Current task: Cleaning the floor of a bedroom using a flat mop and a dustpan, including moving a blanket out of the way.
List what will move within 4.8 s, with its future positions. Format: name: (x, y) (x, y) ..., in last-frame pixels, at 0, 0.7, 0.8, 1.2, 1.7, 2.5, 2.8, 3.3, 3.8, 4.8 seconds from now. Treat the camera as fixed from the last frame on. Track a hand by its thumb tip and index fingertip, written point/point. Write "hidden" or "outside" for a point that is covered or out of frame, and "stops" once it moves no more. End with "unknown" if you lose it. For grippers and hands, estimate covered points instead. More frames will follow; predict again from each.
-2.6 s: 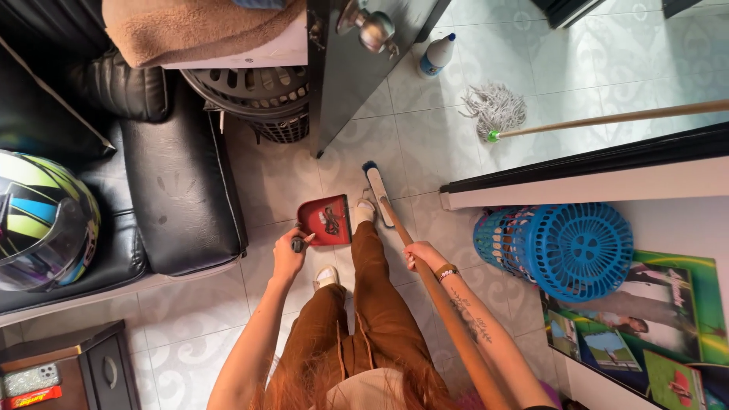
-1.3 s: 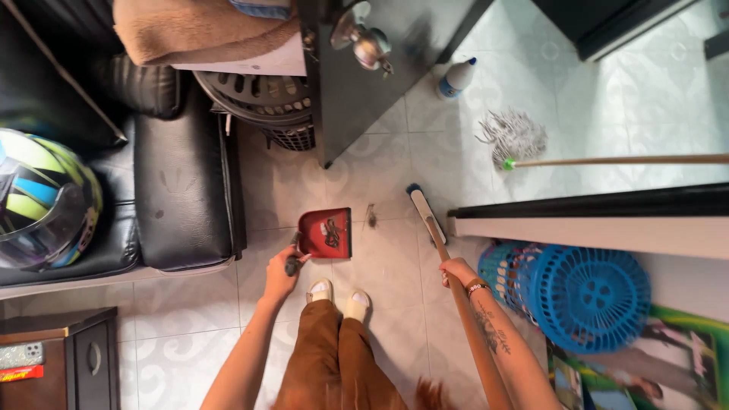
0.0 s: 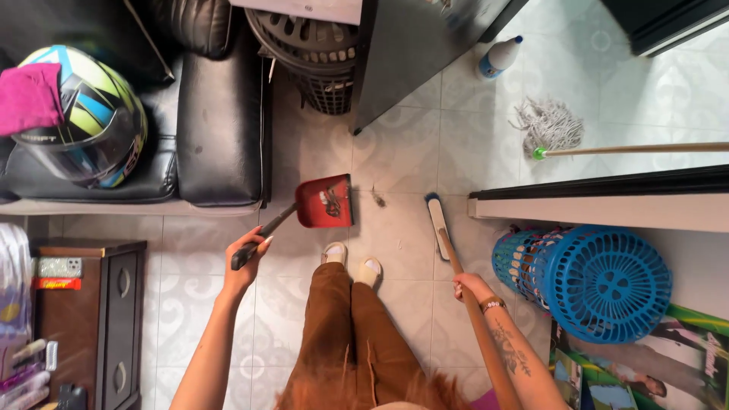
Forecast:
red long-handled dustpan: (323, 202) (287, 239) (289, 236) (275, 235) (268, 241) (268, 237) (271, 243) (254, 263) (249, 318) (253, 372)
blue and white broom with wooden handle: (467, 294) (413, 299) (404, 291) (365, 288) (381, 286) (354, 284) (363, 285) (395, 275) (388, 283) (342, 352)
left hand: (271, 240)/(268, 244) (245, 270)/(243, 272) (250, 268)/(247, 270) (275, 259)/(270, 265) (272, 257)/(267, 261) (282, 255)/(278, 258) (275, 257)/(270, 261) (221, 320)/(220, 323) (223, 381)/(224, 385) (247, 397)/(248, 402)
right hand: (454, 281)/(454, 281) (398, 277)/(404, 279) (389, 268)/(395, 270) (345, 270)/(348, 270) (360, 266)/(362, 265) (332, 271)/(335, 269) (339, 271)/(342, 271) (368, 262)/(372, 259) (360, 270)/(362, 269) (311, 351)/(315, 345)

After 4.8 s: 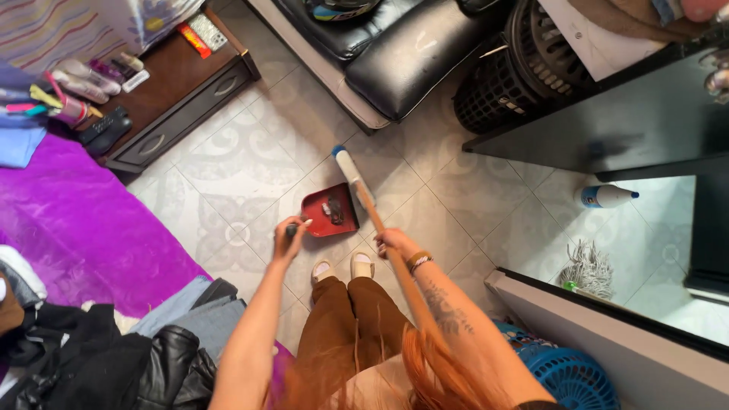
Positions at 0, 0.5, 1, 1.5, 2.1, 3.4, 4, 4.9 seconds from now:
red long-handled dustpan: (329, 212) (304, 214) (302, 223) (277, 233) (272, 246) (245, 273) (257, 316) (330, 345)
blue and white broom with wooden handle: (395, 260) (411, 244) (376, 261) (399, 237) (345, 274) (218, 150) (286, 208) (396, 229)
left hand: (310, 223)/(306, 228) (298, 249)/(294, 252) (283, 250)/(280, 254) (259, 275)/(257, 278) (264, 265)/(262, 270) (295, 349)/(293, 341) (315, 393)/(320, 392) (362, 407)/(366, 409)
right hand: (375, 239)/(378, 238) (388, 225)/(393, 223) (350, 242)/(356, 240) (375, 221)/(377, 218) (322, 267)/(324, 263) (189, 158)/(194, 158) (257, 217)/(261, 213) (374, 237)/(373, 236)

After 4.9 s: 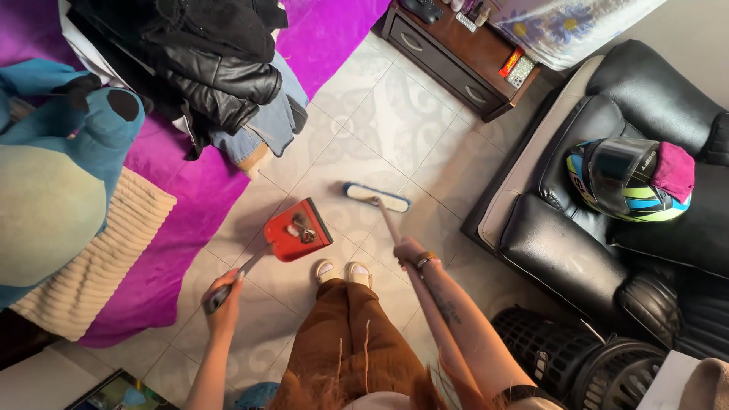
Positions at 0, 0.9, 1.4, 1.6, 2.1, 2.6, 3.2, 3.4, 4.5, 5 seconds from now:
red long-handled dustpan: (296, 231) (303, 221) (299, 231) (281, 234) (269, 245) (261, 264) (231, 279) (226, 291) (270, 190) (415, 77)
blue and white broom with wooden handle: (412, 273) (375, 279) (394, 255) (406, 246) (347, 282) (371, 267) (343, 275) (319, 295) (431, 199) (493, 194)
left hand: (240, 278)/(240, 282) (306, 241)/(298, 246) (260, 262)/(258, 258) (239, 282)/(238, 286) (262, 268)/(258, 275) (219, 317)/(219, 323) (227, 316)/(224, 324) (226, 312)/(225, 322) (216, 241)/(220, 250) (355, 68)/(350, 74)
right hand: (400, 253)/(398, 252) (352, 256)/(354, 258) (368, 236)/(368, 233) (383, 231)/(386, 232) (322, 268)/(324, 268) (338, 253)/(342, 249) (313, 264)/(313, 261) (291, 289)/(295, 291) (409, 192)/(409, 189) (482, 174)/(484, 174)

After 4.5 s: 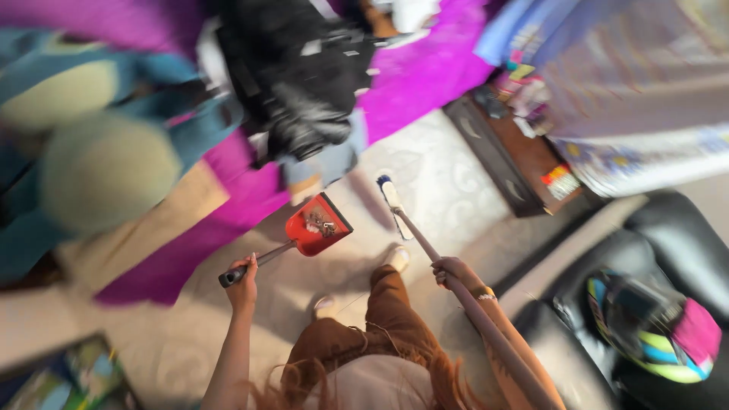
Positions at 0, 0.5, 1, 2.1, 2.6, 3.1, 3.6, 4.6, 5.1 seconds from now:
red long-handled dustpan: (317, 225) (469, 170) (530, 203) (470, 317) (465, 318) (485, 311) (496, 294) (513, 272) (517, 297)
blue and white broom with wooden handle: (451, 281) (510, 297) (420, 311) (264, 272) (287, 340) (361, 303) (377, 288) (403, 310) (348, 268)
left hand: (256, 254)/(256, 263) (422, 148)/(415, 151) (532, 157)/(528, 155) (508, 268)/(505, 262) (497, 263)/(499, 257) (495, 279)/(494, 271) (515, 262)/(515, 258) (538, 220)/(533, 215) (553, 246)/(548, 238)
right hand: (433, 267)/(434, 265) (504, 274)/(507, 275) (431, 300)/(429, 299) (278, 284)/(275, 283) (306, 358)/(302, 358) (385, 316)/(380, 313) (400, 299)/(394, 296) (429, 322)/(424, 319) (373, 272)/(365, 273)

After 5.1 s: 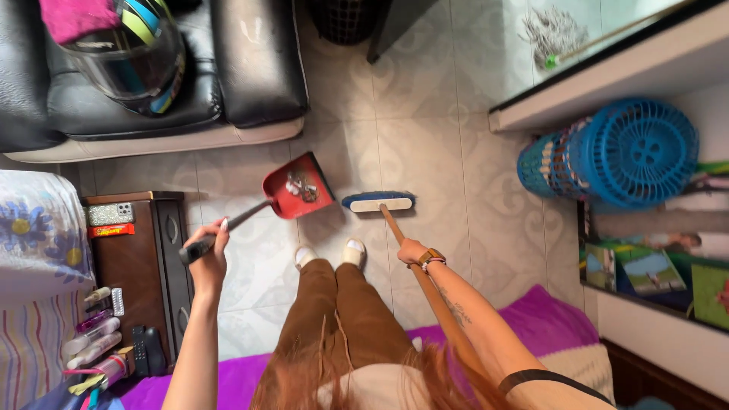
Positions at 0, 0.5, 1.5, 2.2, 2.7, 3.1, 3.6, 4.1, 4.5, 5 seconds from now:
red long-handled dustpan: (297, 188) (343, 190) (339, 178) (319, 187) (379, 141) (387, 146) (387, 149) (392, 138) (393, 139) (385, 168)
blue and white broom with wooden handle: (421, 276) (465, 292) (389, 268) (421, 281) (448, 291) (455, 300) (452, 299) (456, 295) (456, 292) (447, 304)
left hand: (227, 224)/(227, 234) (292, 195)/(288, 203) (334, 197)/(325, 200) (224, 202)/(235, 208) (270, 193)/(272, 200) (240, 219)/(241, 233) (239, 230)/(232, 241) (246, 221)/(249, 215) (270, 199)/(267, 209) (307, 219)/(308, 217)
right hand: (401, 259)/(404, 257) (453, 262)/(449, 263) (378, 241)/(382, 242) (404, 253)/(408, 251) (432, 262)/(438, 262) (440, 274)/(445, 273) (436, 276)/(441, 275) (441, 271)/(448, 272) (441, 264)/(444, 265) (434, 282)/(439, 284)

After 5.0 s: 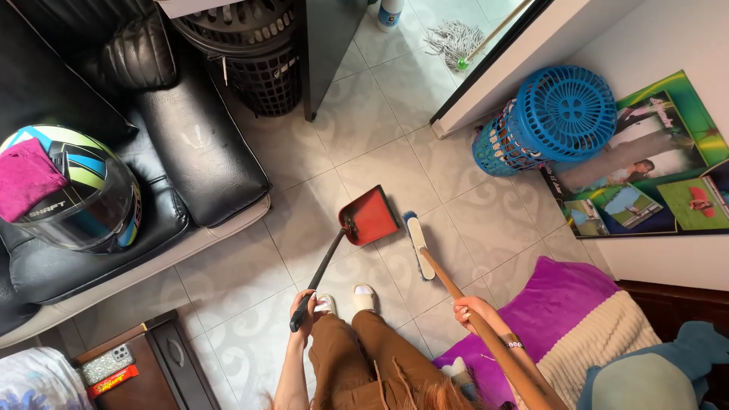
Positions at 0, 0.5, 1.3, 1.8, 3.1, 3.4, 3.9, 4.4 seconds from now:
red long-handled dustpan: (367, 218) (366, 213) (360, 199) (359, 193) (338, 252) (337, 236) (335, 221) (326, 233)
blue and white broom with wooden handle: (475, 319) (465, 331) (457, 337) (459, 342) (466, 308) (470, 268) (434, 235) (418, 278)
left hand: (314, 294)/(314, 291) (324, 317)/(319, 305) (336, 326)/(334, 338) (333, 326)/(334, 337) (309, 330)/(314, 310) (283, 274)/(305, 283) (314, 275)/(305, 272) (309, 266)/(301, 267)
right hand: (455, 303)/(459, 303) (447, 316)/(451, 317) (436, 321)/(441, 321) (439, 326)/(443, 327) (445, 292)/(449, 291) (449, 251)/(450, 254) (416, 220)/(417, 222) (398, 265)/(400, 267)

